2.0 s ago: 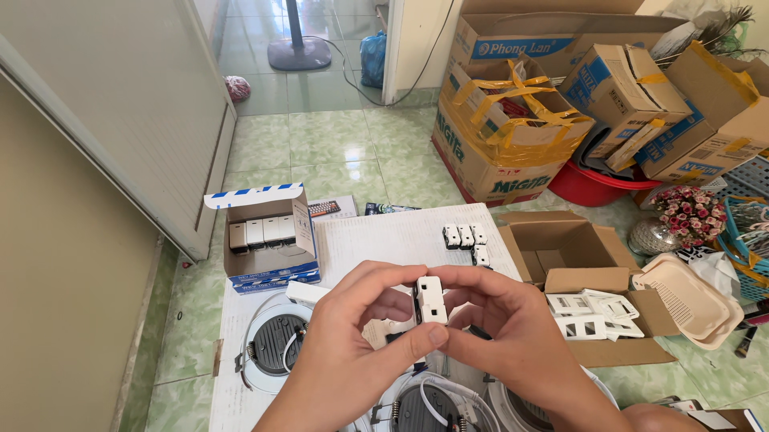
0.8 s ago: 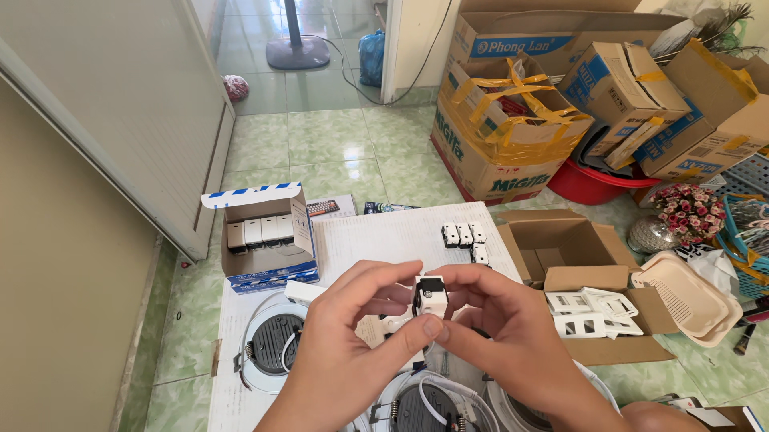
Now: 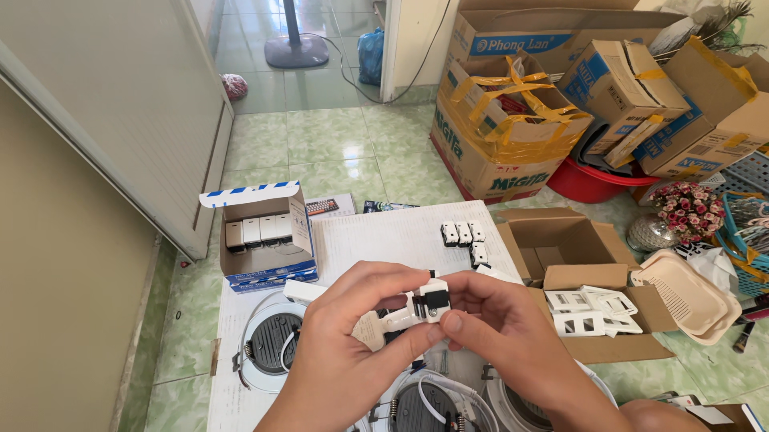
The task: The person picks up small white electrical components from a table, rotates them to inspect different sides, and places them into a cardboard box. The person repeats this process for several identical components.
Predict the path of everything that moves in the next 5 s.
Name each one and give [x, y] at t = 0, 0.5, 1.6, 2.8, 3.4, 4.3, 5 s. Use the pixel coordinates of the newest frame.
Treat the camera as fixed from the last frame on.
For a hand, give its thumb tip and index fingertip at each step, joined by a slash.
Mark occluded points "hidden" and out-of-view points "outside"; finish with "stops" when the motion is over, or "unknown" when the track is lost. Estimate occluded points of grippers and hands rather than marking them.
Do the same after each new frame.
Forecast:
left hand: [440, 325]/[432, 279] [437, 327]/[428, 265] [427, 318]/[414, 278] [440, 329]/[418, 278] [429, 317]/[418, 289] [426, 320]/[416, 292] [411, 312]/[443, 298]
right hand: [442, 316]/[431, 291] [435, 326]/[430, 271] [426, 323]/[422, 271] [427, 329]/[425, 274] [426, 327]/[430, 269] [422, 330]/[421, 267] [416, 335]/[423, 272]

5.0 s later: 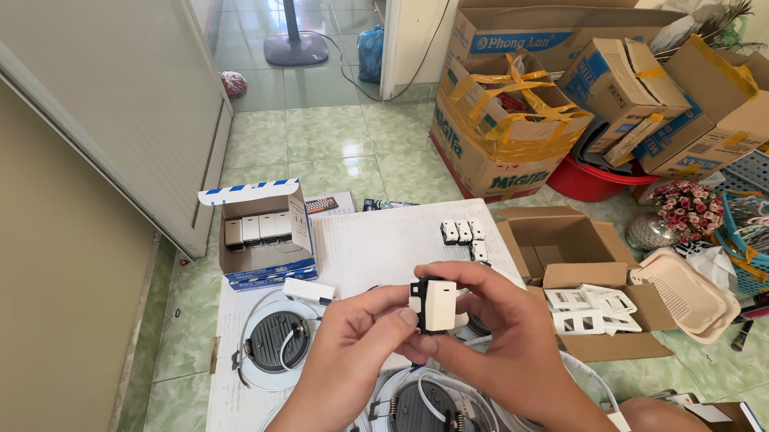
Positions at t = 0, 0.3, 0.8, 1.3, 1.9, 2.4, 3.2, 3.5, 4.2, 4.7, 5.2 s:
small white switch module: [434, 305] [429, 307] [416, 317] [424, 308] [421, 308] [422, 307] [268, 233] [294, 218] [312, 216] [293, 220] [293, 220]
left hand: [414, 313]/[445, 298] [411, 312]/[439, 304] [404, 295]/[424, 322] [423, 324]/[428, 297] [418, 319]/[417, 289] [426, 327]/[435, 304] [349, 301]/[333, 257] [349, 296]/[334, 260] [349, 297]/[325, 269] [339, 292]/[320, 265] [346, 299]/[336, 284]
right hand: [418, 337]/[426, 273] [420, 338]/[421, 274] [404, 351]/[409, 285] [412, 343]/[418, 276] [408, 344]/[415, 279] [412, 334]/[415, 279] [274, 256]/[267, 224] [303, 234]/[292, 207] [323, 227]/[315, 212] [308, 184]/[315, 196] [455, 228]/[440, 220]

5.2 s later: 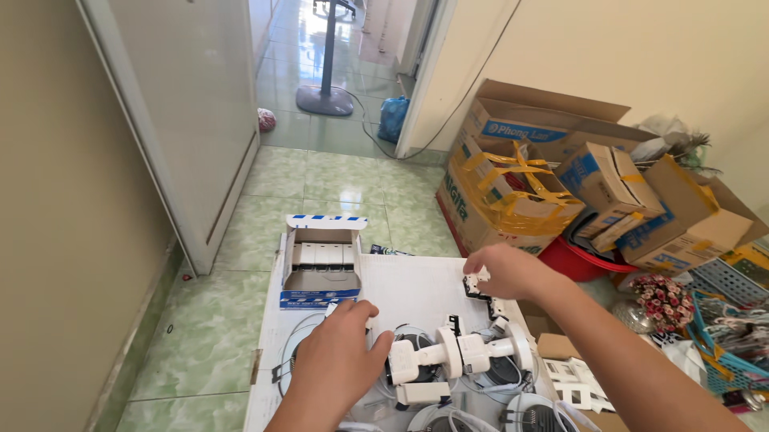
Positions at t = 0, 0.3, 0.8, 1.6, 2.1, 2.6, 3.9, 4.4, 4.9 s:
small white switch module: [454, 324] [455, 319] [449, 311] [456, 331] [466, 334] stops
left hand: [386, 332]/[374, 318] [389, 337]/[382, 330] [396, 340]/[392, 336] [454, 359]/[440, 322] [472, 367]/[456, 311] [476, 366]/[460, 311] [477, 358]/[469, 315] [483, 366]/[475, 315] [482, 362]/[470, 312]
right hand: [481, 283]/[466, 275] [447, 333]/[447, 315] [442, 328]/[448, 311] [472, 345]/[467, 304] [479, 358]/[462, 308] [476, 351]/[461, 312] [480, 349]/[452, 323] [477, 351]/[460, 318] [467, 369]/[465, 315]

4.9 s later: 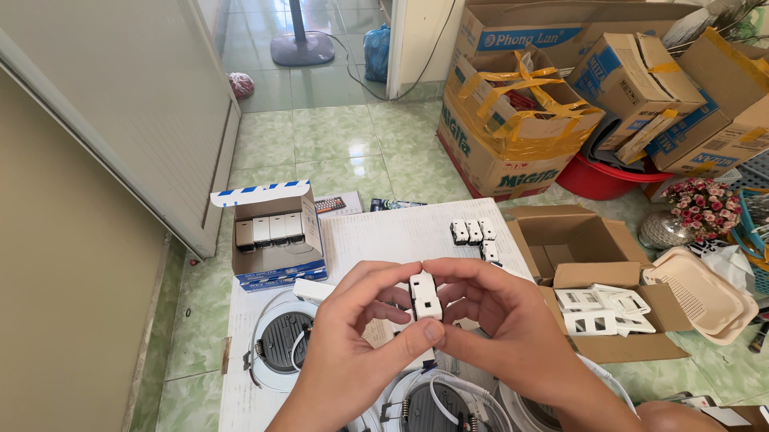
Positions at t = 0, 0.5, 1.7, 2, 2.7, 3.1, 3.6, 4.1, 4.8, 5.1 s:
left hand: [438, 326]/[426, 268] [442, 328]/[429, 267] [439, 322]/[430, 275] [442, 325]/[434, 279] [435, 325]/[428, 273] [440, 332]/[433, 274] [436, 321]/[421, 275] [420, 316]/[414, 284] stops
right hand: [433, 331]/[429, 270] [447, 317]/[426, 271] [444, 325]/[425, 277] [443, 314]/[423, 282] [440, 327]/[427, 274] [437, 330]/[429, 271] [434, 326]/[421, 274] [420, 336]/[422, 275] stops

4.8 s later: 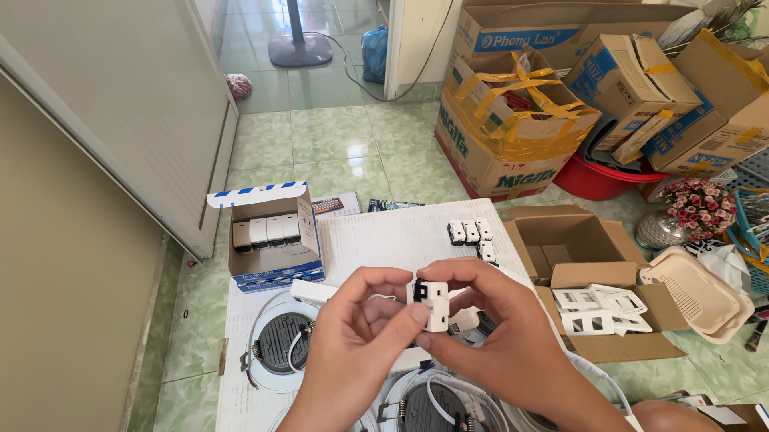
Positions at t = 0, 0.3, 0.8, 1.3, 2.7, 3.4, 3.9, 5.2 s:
small white switch module: [430, 305] [426, 303] [427, 303] [425, 302] [417, 312] [419, 306] [414, 313] [260, 252]
left hand: [424, 312]/[412, 283] [421, 316]/[409, 282] [421, 313]/[416, 285] [426, 318]/[411, 279] [408, 300]/[411, 290] [417, 322]/[406, 274] [402, 299]/[399, 274] [264, 291]/[241, 270]
right hand: [422, 333]/[423, 274] [417, 333]/[415, 272] [419, 330]/[421, 274] [423, 328]/[417, 273] [410, 340]/[408, 278] [418, 336]/[416, 274] [405, 344]/[408, 285] [271, 269]/[265, 233]

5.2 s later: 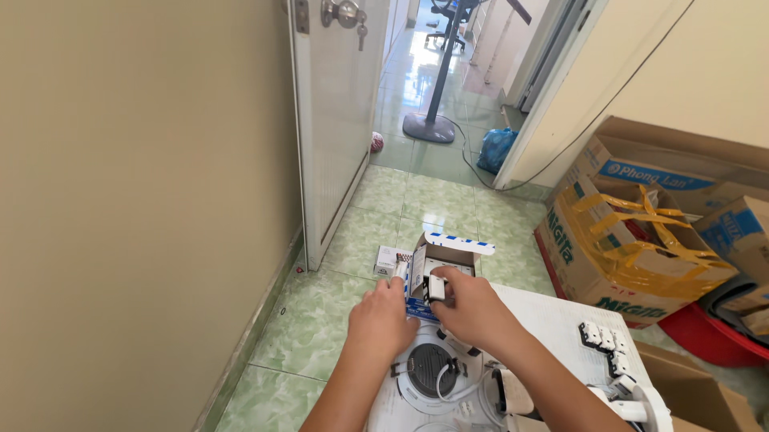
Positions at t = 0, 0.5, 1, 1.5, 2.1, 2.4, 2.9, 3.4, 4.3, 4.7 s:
small white switch module: [590, 334] [590, 334] [589, 332] [588, 330] [590, 385] [603, 382] [604, 392] [603, 386] [608, 395] [609, 390]
left hand: [415, 320]/[400, 295] [417, 316]/[404, 298] [412, 320]/[388, 316] [472, 379]/[446, 375] [604, 413]/[608, 358] [618, 411]/[606, 351] [617, 422]/[605, 358] [613, 412]/[607, 357] [617, 418]/[629, 377] [624, 423]/[611, 360]
right hand: [435, 305]/[432, 274] [430, 301]/[421, 279] [522, 287]/[500, 282] [593, 342]/[575, 319] [603, 367]/[576, 394] [624, 397]/[594, 358] [609, 414]/[586, 365] [603, 414]/[596, 371] [607, 409]/[581, 379] [601, 419]/[596, 372]

